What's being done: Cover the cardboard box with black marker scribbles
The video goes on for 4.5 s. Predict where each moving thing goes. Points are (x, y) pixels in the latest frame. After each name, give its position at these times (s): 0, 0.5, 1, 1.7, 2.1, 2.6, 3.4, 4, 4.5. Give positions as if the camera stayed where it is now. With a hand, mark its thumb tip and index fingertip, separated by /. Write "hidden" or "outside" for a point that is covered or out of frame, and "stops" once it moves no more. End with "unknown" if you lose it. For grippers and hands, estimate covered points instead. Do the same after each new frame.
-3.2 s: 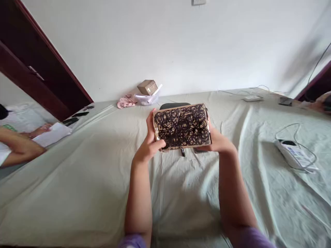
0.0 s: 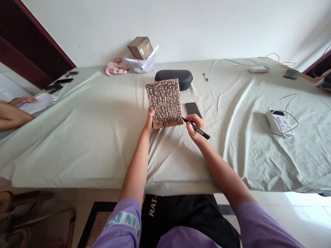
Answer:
scribbled cardboard box: (164, 103) (165, 103) (164, 102) (158, 101) (157, 101) (155, 98) (155, 98) (155, 98) hidden
black marker: (197, 129) (190, 130) (191, 127) (190, 121) (177, 112) (180, 124) (186, 122) (188, 124) (178, 113)
black marker cap: (177, 109) (177, 109) (177, 109) (177, 109) (177, 108) (177, 115) (171, 115) (178, 120) (184, 111)
left hand: (153, 109)/(159, 106) (154, 109)/(159, 105) (154, 109)/(156, 106) (154, 118)/(143, 99) (151, 118)/(140, 99) (165, 113)/(162, 108) (168, 110)/(169, 114) (178, 116)/(179, 116) unknown
right hand: (186, 122)/(185, 122) (181, 126)/(182, 126) (185, 123)/(185, 126) (185, 116)/(185, 115) (176, 113)/(177, 107) (182, 120)/(181, 115) (189, 118)/(185, 120) (185, 118)/(188, 121) (189, 117)/(186, 114)

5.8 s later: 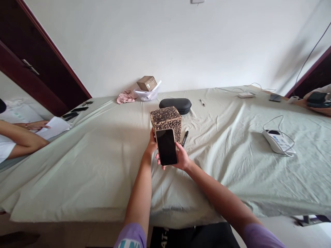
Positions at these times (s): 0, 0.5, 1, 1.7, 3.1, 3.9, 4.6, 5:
scribbled cardboard box: hidden hidden hidden (158, 122) (176, 128) (183, 132) (175, 132) (175, 125)
black smartphone: (167, 147) (165, 151) (177, 138) (200, 136) (198, 137) stops
right hand: (173, 139)/(159, 149) (171, 144)/(160, 155) (184, 133)/(172, 137) (197, 134)/(200, 135) unknown

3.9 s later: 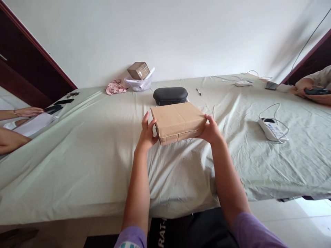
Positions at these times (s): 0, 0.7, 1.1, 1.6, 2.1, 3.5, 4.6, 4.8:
scribbled cardboard box: (179, 123) (171, 122) (171, 116) (168, 126) (161, 133) (169, 125) (157, 115) (156, 117)
left hand: (161, 133)/(154, 118) (158, 137)/(148, 115) (161, 136)/(159, 123) (144, 123)/(157, 123) (145, 124)/(156, 128) (157, 136)/(158, 121) (154, 134)/(145, 116) (152, 131)/(143, 117)
right hand: (204, 114)/(194, 119) (190, 134)/(187, 113) (186, 127)/(190, 110) (173, 139)/(178, 115) (173, 143)/(163, 133) (174, 131)/(185, 114) (178, 130)/(173, 120) (178, 132)/(172, 122)

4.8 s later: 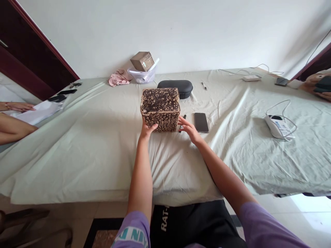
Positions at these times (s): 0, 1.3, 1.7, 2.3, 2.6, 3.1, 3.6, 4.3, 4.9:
black marker: (183, 123) hidden (190, 120) (187, 121) (190, 123) (194, 121) (188, 135) (187, 135) (186, 127)
black marker cap: (185, 116) hidden (186, 115) (183, 117) (185, 118) (182, 125) hidden hidden (181, 123)
left hand: (157, 124)/(148, 110) (157, 122)/(153, 115) (151, 119)/(154, 115) (153, 118)/(152, 116) (153, 118)/(151, 117) (152, 117)/(149, 118) (154, 116)/(150, 117) (153, 117)/(149, 116) (148, 123)/(137, 110)

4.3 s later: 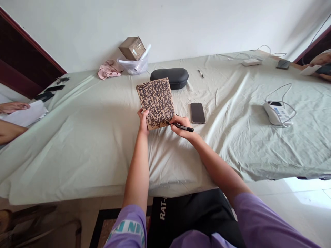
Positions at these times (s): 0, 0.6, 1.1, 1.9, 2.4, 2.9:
scribbled cardboard box: (156, 103) (148, 104) (148, 102) (148, 102) (148, 102) (152, 102)
black marker: (182, 127) (181, 119) (176, 125) (182, 124) (183, 118) (173, 121)
black marker cap: hidden (177, 114) (167, 116) (167, 116) (177, 110) (172, 114)
left hand: (146, 110)/(143, 110) (141, 116)/(128, 104) (167, 115)/(166, 115) (163, 111)/(165, 114) (160, 114)/(157, 109) (154, 118)/(140, 103)
right hand: (171, 125)/(171, 125) (180, 118)/(177, 113) (170, 122)/(167, 118) (175, 119)/(176, 120) (177, 115)/(177, 115) (190, 118)/(204, 107)

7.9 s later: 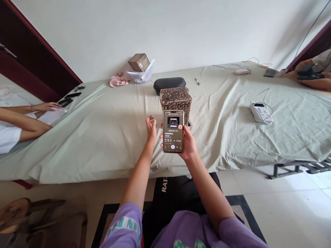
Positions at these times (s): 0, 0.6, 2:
scribbled cardboard box: (176, 103) (176, 103) (170, 106)
black marker: hidden (189, 124) (189, 113)
black smartphone: (173, 131) (201, 127) (202, 119)
left hand: (155, 119)/(152, 116) (162, 121)/(158, 117) (166, 121)/(157, 116)
right hand: (181, 124)/(168, 121) (206, 119)/(206, 126) (188, 114)/(187, 112)

